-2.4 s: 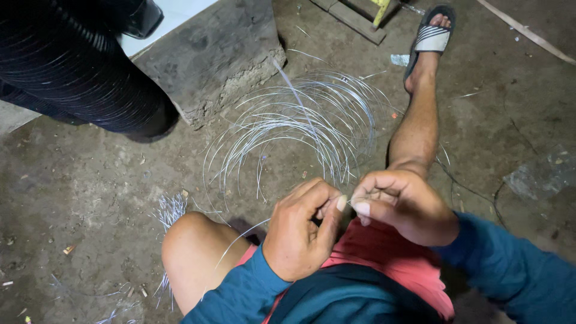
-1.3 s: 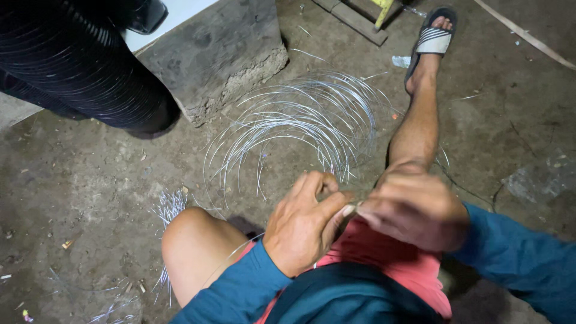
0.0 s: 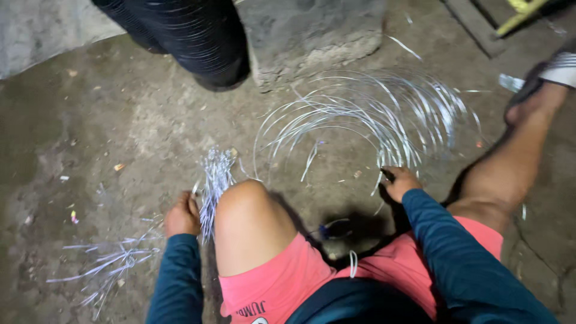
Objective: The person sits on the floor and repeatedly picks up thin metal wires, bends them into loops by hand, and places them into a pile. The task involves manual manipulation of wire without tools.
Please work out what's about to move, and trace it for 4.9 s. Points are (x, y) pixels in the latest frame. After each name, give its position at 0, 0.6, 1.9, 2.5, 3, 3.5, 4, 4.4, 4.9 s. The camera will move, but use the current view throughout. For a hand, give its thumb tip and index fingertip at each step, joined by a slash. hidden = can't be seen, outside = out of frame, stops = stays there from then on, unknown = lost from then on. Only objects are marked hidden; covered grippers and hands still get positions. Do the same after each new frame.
thin silver wire: hidden hidden (305, 210) (396, 264) (388, 305) (362, 243) (365, 248) (374, 243) (380, 241)
left hand: (193, 192)/(192, 188) (203, 208)/(180, 192) (237, 143)/(244, 138) (300, 166)/(297, 138) (348, 179)/(361, 167) (379, 191)/(388, 179) (390, 200)/(397, 208) (397, 202)/(399, 207) (397, 203)/(397, 207)
right hand: (381, 180)/(382, 165) (384, 176)/(385, 168) (459, 239)/(459, 230) (468, 202)/(481, 176) (390, 207)/(384, 190) (394, 205)/(394, 182) (403, 193)/(401, 184) (420, 192)/(453, 161) (412, 194)/(423, 177)

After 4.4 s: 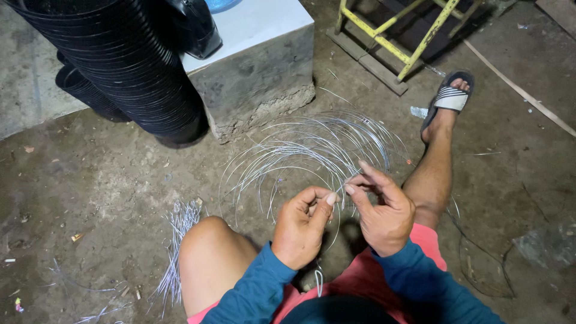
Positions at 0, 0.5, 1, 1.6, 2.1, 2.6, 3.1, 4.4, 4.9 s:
thin silver wire: (324, 236) (328, 232) (318, 219) (297, 206) (296, 209) (297, 212) (293, 204) (300, 214) (308, 219)
left hand: (333, 198)/(337, 203) (332, 198)/(335, 203) (319, 188)/(324, 190) (285, 172)/(293, 173) (213, 181)/(222, 182) (197, 184)/(208, 191) (208, 175)/(216, 178) (337, 204)/(339, 202) (340, 205)/(341, 203)
right hand: (349, 188)/(363, 161) (343, 191)/(346, 176) (336, 189)/(342, 167) (305, 214)/(302, 211) (363, 219)/(364, 215) (374, 227)/(376, 223) (364, 224)/(364, 220) (355, 212)/(345, 210) (354, 208)/(348, 211)

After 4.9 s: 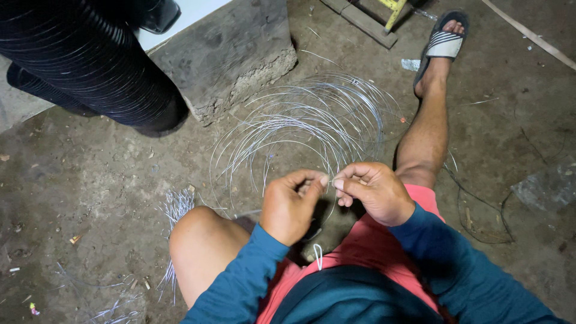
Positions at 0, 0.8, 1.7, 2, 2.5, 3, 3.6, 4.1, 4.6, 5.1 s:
thin silver wire: (292, 200) (315, 203) (334, 157) (322, 210) (326, 215) (318, 189) (348, 160) (146, 186) hidden hidden
left hand: (323, 181)/(325, 180) (341, 195)/(335, 200) (350, 198)/(345, 205) (360, 202)/(354, 203) (353, 209)/(355, 219) (353, 195)/(343, 188) (287, 200)/(289, 193) (139, 217)/(140, 219) (180, 254)/(161, 244) (176, 212)/(162, 205)
right hand: (341, 183)/(335, 186) (363, 196)/(356, 188) (373, 210)/(367, 196) (371, 202)/(365, 209) (374, 223)/(365, 214) (380, 193)/(381, 195) (423, 100)/(421, 124) (320, 169)/(319, 159) (309, 161)/(304, 150) (313, 164)/(307, 156)

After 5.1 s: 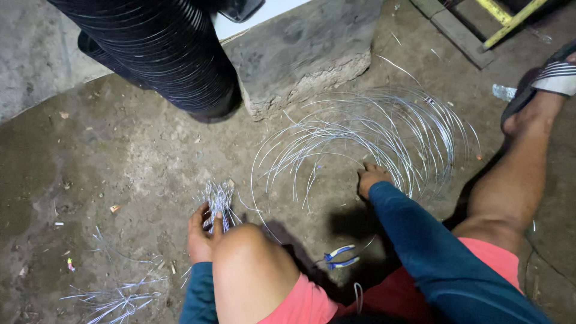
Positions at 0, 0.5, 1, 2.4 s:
thin silver wire: hidden (327, 139) (328, 228) (349, 236)
left hand: (218, 214)/(205, 203) (220, 197)/(221, 182) (261, 180)/(269, 166) (356, 212)/(359, 205)
right hand: (362, 180)/(357, 169) (371, 162)/(367, 149) (407, 253)/(404, 240) (353, 267)/(342, 261)

